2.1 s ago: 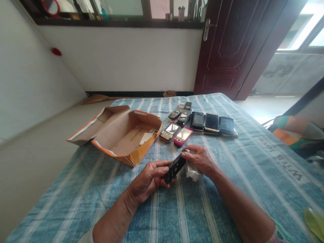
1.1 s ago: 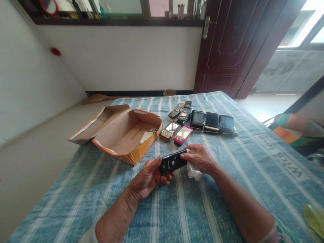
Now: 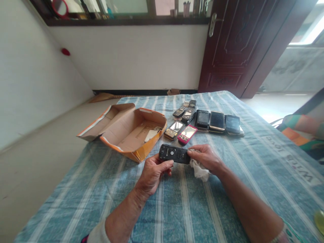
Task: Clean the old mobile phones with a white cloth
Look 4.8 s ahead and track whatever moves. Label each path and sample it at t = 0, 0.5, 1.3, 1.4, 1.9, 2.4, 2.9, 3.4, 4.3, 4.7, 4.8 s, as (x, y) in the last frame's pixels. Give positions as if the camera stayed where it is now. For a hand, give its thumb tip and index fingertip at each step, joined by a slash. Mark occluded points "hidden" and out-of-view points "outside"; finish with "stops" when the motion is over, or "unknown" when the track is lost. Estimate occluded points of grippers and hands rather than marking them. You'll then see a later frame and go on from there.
black mobile phone: (175, 154) (174, 154) (174, 158) (175, 159) (171, 158) (171, 157) (175, 152) (177, 157) (180, 164) (185, 168) (187, 168)
white cloth: (200, 171) (200, 171) (200, 159) (200, 159) (185, 168) (185, 168) (186, 163) (187, 169) (187, 177) (188, 188) (187, 189)
left hand: (175, 163)/(170, 162) (175, 160)/(172, 157) (172, 158)/(170, 156) (173, 159)/(172, 156) (174, 159)/(175, 155) (179, 170)/(176, 154) (182, 166)/(176, 148) (184, 172)/(175, 145) (187, 189)/(181, 147) (181, 188)/(186, 154) (181, 188)/(187, 156)
right hand: (186, 152)/(186, 157) (185, 151)/(188, 160) (193, 139)/(192, 145) (194, 139)/(193, 144) (181, 154)/(179, 152) (180, 168)/(174, 160) (182, 160)/(179, 156) (186, 165)/(190, 167) (193, 171)/(191, 175) (195, 184)/(195, 188) (194, 187)/(194, 192)

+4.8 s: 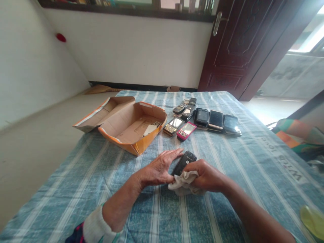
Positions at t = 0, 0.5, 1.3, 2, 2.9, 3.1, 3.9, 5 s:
white cloth: (184, 183) (189, 186) (195, 156) (203, 153) (203, 153) (192, 158) (208, 152) (193, 160)
left hand: (177, 181)/(186, 152) (181, 182)/(187, 158) (186, 182)/(186, 154) (182, 178)/(184, 155) stops
right hand: (191, 181)/(190, 186) (193, 179)/(191, 175) (195, 164)/(189, 157) (209, 154)/(202, 147) (207, 153)/(201, 153) (198, 159)/(192, 159) (215, 149)/(208, 150) (198, 164)/(191, 167)

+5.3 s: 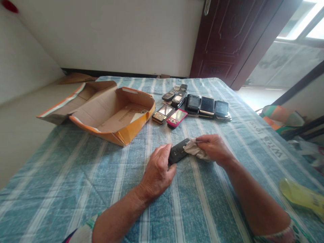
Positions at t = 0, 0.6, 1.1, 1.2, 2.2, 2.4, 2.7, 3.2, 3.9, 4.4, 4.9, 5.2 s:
white cloth: (196, 149) (210, 139) (213, 138) (213, 138) (185, 152) (183, 152) (183, 152) (193, 150) hidden hidden (194, 155) (185, 154)
right hand: (194, 145)/(190, 145) (207, 134)/(206, 129) (211, 131)/(211, 126) (211, 131)/(211, 127) (187, 156)/(182, 156) (189, 157)/(182, 158) (190, 158)/(182, 160) (195, 147)/(188, 150) unknown

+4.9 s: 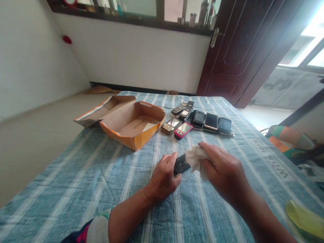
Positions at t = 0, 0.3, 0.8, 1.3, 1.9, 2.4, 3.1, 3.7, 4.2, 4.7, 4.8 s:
white cloth: (197, 161) (190, 163) (181, 165) (182, 164) (188, 163) (189, 160) (195, 161) (186, 163) (202, 157) (193, 162) (194, 163)
right hand: (209, 157)/(197, 149) (198, 164)/(189, 156) (184, 172)/(179, 170) (183, 171)/(181, 172) (191, 165)/(189, 169) (195, 167)/(188, 161) (201, 163)/(197, 164) (190, 169)/(186, 165) (209, 158)/(203, 156) (196, 171)/(188, 165) (197, 171)/(190, 167)

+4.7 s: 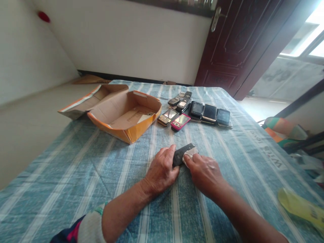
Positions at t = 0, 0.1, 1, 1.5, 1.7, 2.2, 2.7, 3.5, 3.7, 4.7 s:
white cloth: (190, 155) (191, 155) (201, 148) (193, 151) (194, 152) (196, 150) (185, 155) (182, 152) (183, 153) (202, 153)
right hand: (193, 163)/(185, 157) (193, 163)/(187, 159) (206, 151)/(200, 151) (196, 158)/(191, 157) (200, 157)/(193, 161) (200, 155)/(194, 157) (187, 163)/(182, 164) (182, 160)/(178, 159) (183, 163)/(179, 163) (200, 143)/(198, 143)

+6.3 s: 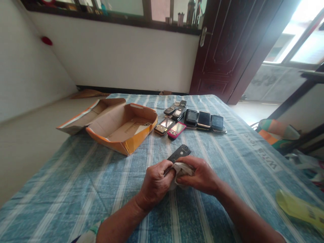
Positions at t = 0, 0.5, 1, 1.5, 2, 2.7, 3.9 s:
white cloth: (181, 173) (185, 173) (182, 169) (181, 167) (182, 179) (188, 190) (179, 174)
left hand: (174, 168)/(175, 173) (177, 171)/(181, 165) (172, 164)/(175, 160) (175, 168)/(176, 155) (178, 170)/(181, 167) (190, 191)/(192, 177) (175, 169)/(180, 164)
right hand: (180, 180)/(176, 168) (181, 171)/(188, 177) (182, 171)/(180, 169) (180, 169)/(181, 167) (178, 184)/(176, 173) (190, 178)/(188, 178) outside

